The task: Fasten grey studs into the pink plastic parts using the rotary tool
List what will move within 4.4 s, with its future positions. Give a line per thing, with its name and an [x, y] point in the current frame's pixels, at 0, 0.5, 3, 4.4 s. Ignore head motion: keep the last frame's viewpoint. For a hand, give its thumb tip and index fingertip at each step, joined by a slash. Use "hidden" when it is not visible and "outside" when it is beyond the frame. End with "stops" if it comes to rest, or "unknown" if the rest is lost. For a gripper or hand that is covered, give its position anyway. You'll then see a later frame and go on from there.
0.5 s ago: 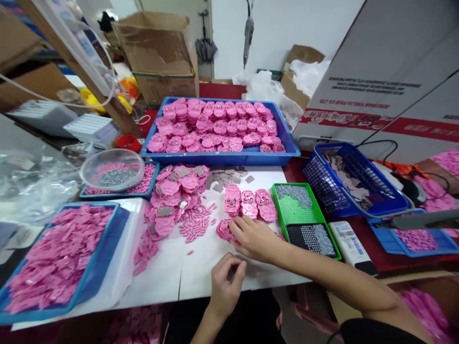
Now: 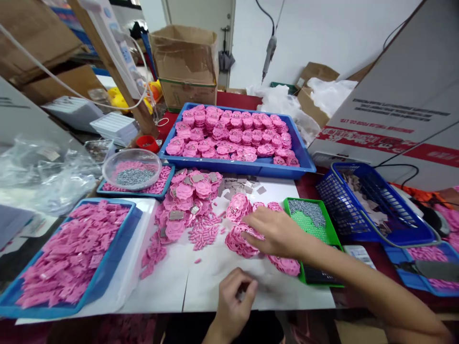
left hand: [254, 280]/[252, 292] [223, 244]/[225, 243] [226, 264]/[227, 276] [206, 284]/[197, 260]
right hand: [243, 233]/[245, 225] [226, 124]/[228, 121] unknown

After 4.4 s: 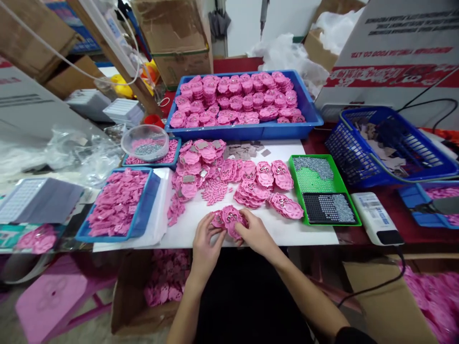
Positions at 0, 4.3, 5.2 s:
small stack of pink shells: [229, 220] [237, 224] [237, 224]
left hand: [223, 230]/[214, 213] outside [252, 251]/[251, 240]
right hand: [236, 224]/[231, 216] [246, 158]/[249, 154] [254, 196]/[246, 184]

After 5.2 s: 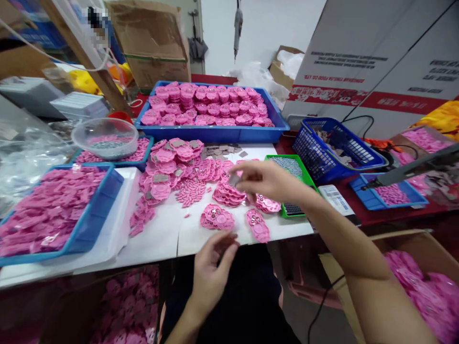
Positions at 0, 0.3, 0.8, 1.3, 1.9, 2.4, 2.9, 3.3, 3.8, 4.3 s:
grey electric screwdriver: [417, 169] [417, 169] [417, 169] [417, 169] [417, 169] [415, 162] [407, 185] [386, 183] [375, 182] [377, 185]
pink plastic shell: [257, 226] [257, 226] [257, 226] [257, 226] [262, 228] [262, 232] [274, 240] stops
small grey plate: [234, 179] [240, 225] [241, 227] [263, 251] hidden hidden hidden hidden hidden hidden
left hand: [236, 245]/[234, 234] [238, 227]/[234, 219] [238, 231]/[232, 222] [261, 258]/[265, 245] [257, 227]/[260, 218] [254, 233]/[261, 224] [270, 240]/[275, 232] stops
right hand: [235, 184]/[226, 173] [244, 226]/[239, 213] [246, 232]/[240, 220] [267, 252]/[266, 247] [317, 212]/[313, 205] [403, 179]/[398, 173] [376, 186]/[374, 176] [337, 185]/[343, 187] [328, 188]/[337, 185] [332, 187]/[341, 185]

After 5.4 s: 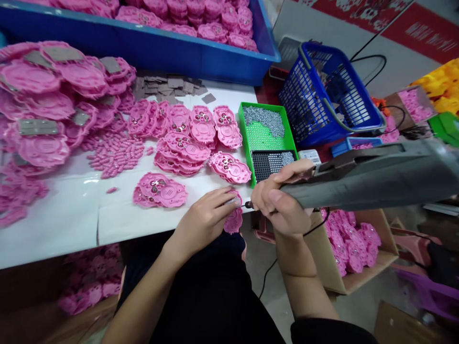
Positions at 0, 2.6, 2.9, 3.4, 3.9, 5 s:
grey electric screwdriver: [369, 180] outside [422, 145] [404, 143] hidden hidden
left hand: [228, 209]/[243, 205] [230, 211]/[243, 209] [233, 210]/[243, 204] [235, 210]/[241, 200] [236, 211]/[243, 197] [229, 206]/[240, 190]
right hand: [270, 190]/[284, 181] [353, 142]/[355, 147] [325, 144]/[335, 142] [320, 142]/[326, 146] unknown

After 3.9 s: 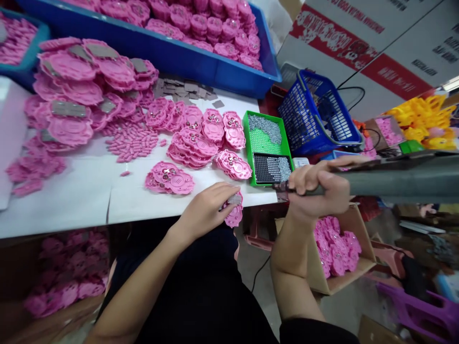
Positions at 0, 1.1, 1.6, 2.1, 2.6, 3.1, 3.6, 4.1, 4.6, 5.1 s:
grey electric screwdriver: hidden [308, 166] [333, 158] [350, 152] [364, 147] [379, 151] [326, 171] [321, 164] [320, 163] [309, 161]
left hand: [237, 203]/[243, 191] [230, 199]/[242, 184] [230, 199]/[239, 187] [236, 205]/[240, 201] [239, 204]/[242, 198] [238, 204]/[240, 199] [236, 201]/[241, 197] [234, 200]/[241, 192] stops

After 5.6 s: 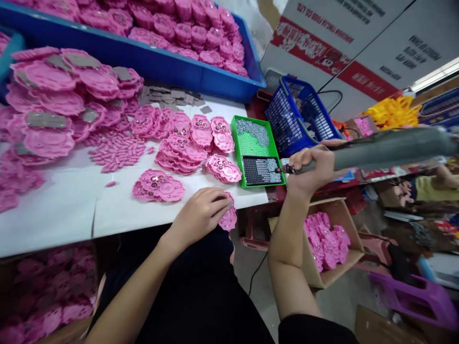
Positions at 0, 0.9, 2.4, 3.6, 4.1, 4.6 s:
grey electric screwdriver: [379, 151] [332, 145] [280, 151] [361, 188] [354, 192] [369, 198]
pink plastic shell: [228, 213] [225, 211] [224, 209] [227, 212] [71, 59] [66, 70]
left hand: [230, 207]/[233, 205] [228, 204]/[233, 195] [225, 200]/[227, 190] [232, 208]/[232, 197] [94, 76]/[80, 42] [62, 59]/[74, 55]
right hand: [315, 143]/[320, 144] [289, 146]/[295, 147] [224, 165]/[236, 159] [307, 180]/[319, 173] [304, 187]/[318, 179] [310, 193]/[321, 186]

